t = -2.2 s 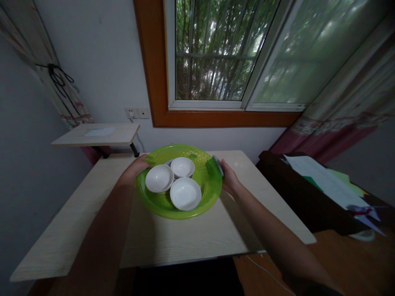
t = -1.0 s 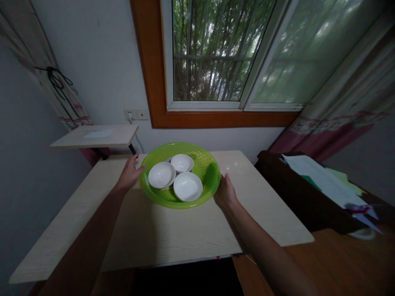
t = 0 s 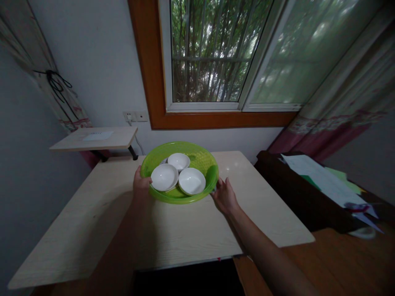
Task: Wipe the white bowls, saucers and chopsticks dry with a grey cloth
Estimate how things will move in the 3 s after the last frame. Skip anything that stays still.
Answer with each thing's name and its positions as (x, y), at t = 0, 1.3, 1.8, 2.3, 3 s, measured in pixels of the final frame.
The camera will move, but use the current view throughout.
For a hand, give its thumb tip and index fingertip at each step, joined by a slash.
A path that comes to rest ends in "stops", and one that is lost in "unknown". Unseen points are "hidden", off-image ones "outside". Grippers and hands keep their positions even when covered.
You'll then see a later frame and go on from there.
grey cloth: (213, 181) (209, 163) (211, 177) (208, 161) (209, 163)
left hand: (152, 179)/(141, 165) (160, 179)/(144, 166) (157, 178)/(140, 169) (156, 179)/(150, 172) (165, 195)/(162, 188)
right hand: (225, 176)/(214, 174) (211, 158)/(203, 157) (213, 172)/(207, 167) (208, 168)/(205, 161) (211, 164)/(203, 161)

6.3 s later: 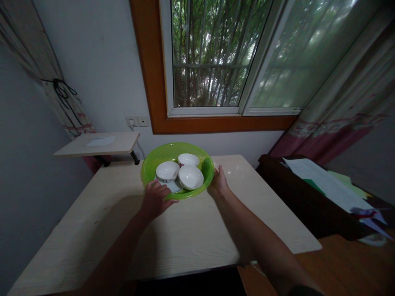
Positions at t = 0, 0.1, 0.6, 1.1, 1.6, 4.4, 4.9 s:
grey cloth: (209, 168) (209, 170) (208, 180) (210, 171) (205, 184) (208, 173) (208, 171)
left hand: (175, 199)/(170, 196) (175, 199)/(169, 196) (189, 200)/(183, 196) (169, 201)/(169, 194) (185, 197)/(184, 194) (155, 180)/(148, 170) (152, 177)/(150, 169)
right hand: (218, 165)/(207, 163) (217, 161)/(206, 160) (218, 176)/(209, 173) (219, 171)/(209, 168) (206, 178)/(206, 172) (207, 174)/(205, 171) (208, 171)/(204, 169)

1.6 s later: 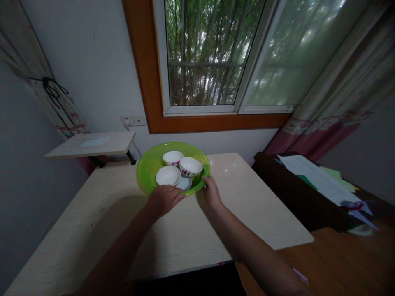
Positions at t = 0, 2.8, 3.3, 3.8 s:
grey cloth: (202, 183) (205, 171) (205, 169) (206, 180)
left hand: (182, 195)/(181, 193) (152, 179)/(145, 170) (148, 177)/(147, 168) (152, 178)/(150, 172)

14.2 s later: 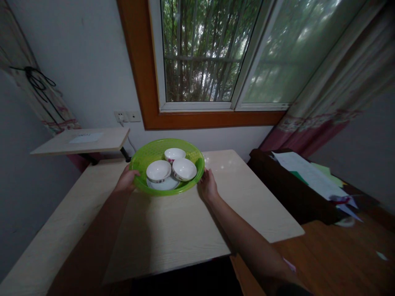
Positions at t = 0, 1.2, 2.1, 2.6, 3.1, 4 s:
green plastic colander basin with dishes: (167, 166) (166, 165) (167, 166) (166, 166) (172, 166) (175, 165)
grey cloth: (201, 169) (195, 180) (197, 177) (197, 173) (204, 171) (207, 171)
right hand: (209, 169)/(200, 167) (208, 175)/(200, 173) (206, 170)/(199, 167) (208, 169)/(201, 167) (212, 169)/(205, 166) (216, 171)/(208, 168)

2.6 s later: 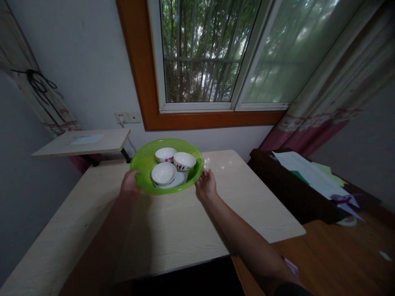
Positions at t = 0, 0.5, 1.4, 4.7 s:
green plastic colander basin with dishes: (167, 166) (172, 167) (176, 165) (176, 164)
grey cloth: (197, 173) (204, 171) (207, 171) (208, 169)
right hand: (208, 169)/(201, 167) (212, 169)/(205, 166) (216, 171)/(209, 169) (218, 169)/(211, 166)

